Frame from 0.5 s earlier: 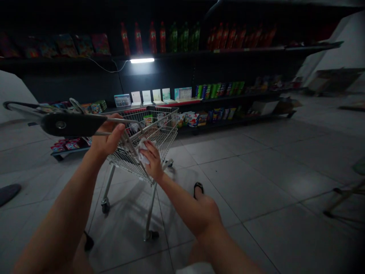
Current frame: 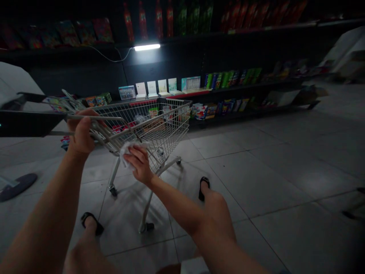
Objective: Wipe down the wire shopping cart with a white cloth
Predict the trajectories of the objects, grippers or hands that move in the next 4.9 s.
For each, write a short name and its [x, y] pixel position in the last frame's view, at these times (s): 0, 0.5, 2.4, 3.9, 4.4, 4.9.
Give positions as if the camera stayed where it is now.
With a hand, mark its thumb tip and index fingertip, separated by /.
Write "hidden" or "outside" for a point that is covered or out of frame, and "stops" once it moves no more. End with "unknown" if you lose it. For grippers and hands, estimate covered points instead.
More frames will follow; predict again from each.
wire shopping cart: [140, 137] [136, 139] [129, 144] [129, 144] [128, 143] [124, 144]
white cloth: [129, 153] [140, 181] [129, 131] hidden [126, 133] [149, 151]
left hand: [89, 118]/[100, 125] [76, 120]/[91, 127] unknown
right hand: [130, 164]/[123, 157] [138, 172]/[133, 169] [138, 133]/[129, 126] unknown

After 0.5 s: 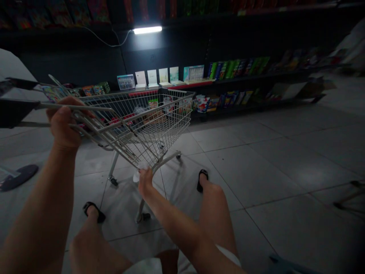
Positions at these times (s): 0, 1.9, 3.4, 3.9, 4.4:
wire shopping cart: [136, 129] [128, 136] [129, 135] [127, 135] [123, 136]
white cloth: [140, 173] [128, 122] hidden [125, 124] [149, 143]
right hand: [137, 164]/[132, 161] [138, 124]/[128, 117] unknown

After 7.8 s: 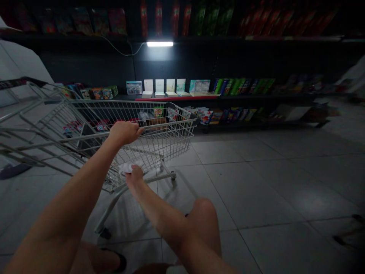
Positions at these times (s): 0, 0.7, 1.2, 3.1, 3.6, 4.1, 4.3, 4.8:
wire shopping cart: [120, 145] [112, 140] [110, 142] [107, 140] [103, 142] [101, 146] [102, 145] [104, 146]
white cloth: [126, 169] [172, 124] [180, 130] hidden [168, 141] [169, 152] [172, 137] [170, 142]
left hand: [144, 128]/[135, 131] [136, 132]/[128, 134] [113, 133]/[102, 137] [164, 142]/[153, 144] [162, 149]/[151, 150] [158, 159]/[145, 159] [158, 160]/[144, 161] [151, 166]/[137, 164]
right hand: [127, 160]/[130, 162] [171, 126]/[165, 120] [179, 133]/[172, 129] unknown

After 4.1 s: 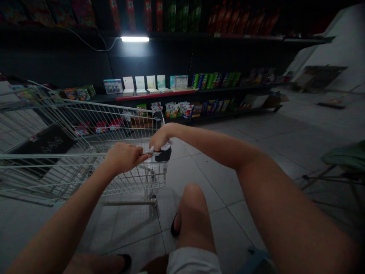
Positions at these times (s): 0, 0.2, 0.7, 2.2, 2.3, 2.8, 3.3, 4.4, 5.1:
wire shopping cart: [86, 151] [87, 149] [89, 150] [84, 147] [83, 145] [83, 144] [82, 144] [80, 150] [80, 151]
white cloth: [160, 148] [161, 132] [159, 138] [125, 180] [141, 159] [153, 145] [127, 157] [141, 158] [146, 168]
left hand: [150, 156]/[136, 158] [150, 157]/[135, 160] [143, 163]/[129, 164] [125, 157]/[123, 164] [122, 158]/[119, 165] [120, 159]/[117, 166] [118, 161]/[115, 168] [108, 185]/[101, 189] [112, 181]/[107, 183]
right hand: [156, 150]/[154, 148] [158, 135]/[153, 138] [162, 137]/[157, 134] [130, 181]/[124, 172] [136, 165]/[133, 156] [149, 150]/[150, 142] [128, 162]/[122, 160] [142, 162]/[139, 154] [145, 173]/[146, 165]

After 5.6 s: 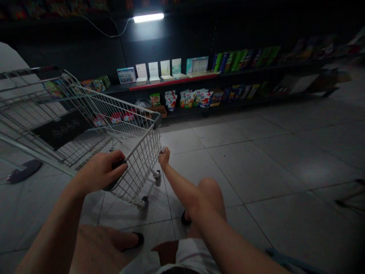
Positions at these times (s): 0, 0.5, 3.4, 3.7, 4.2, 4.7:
white cloth: [151, 175] [141, 200] [121, 185] [134, 195] [129, 137] [132, 133]
left hand: [128, 165]/[123, 167] [128, 164]/[124, 166] [119, 160]/[116, 171] [113, 166]/[116, 166] [130, 170]/[116, 175] [127, 174]/[114, 178]

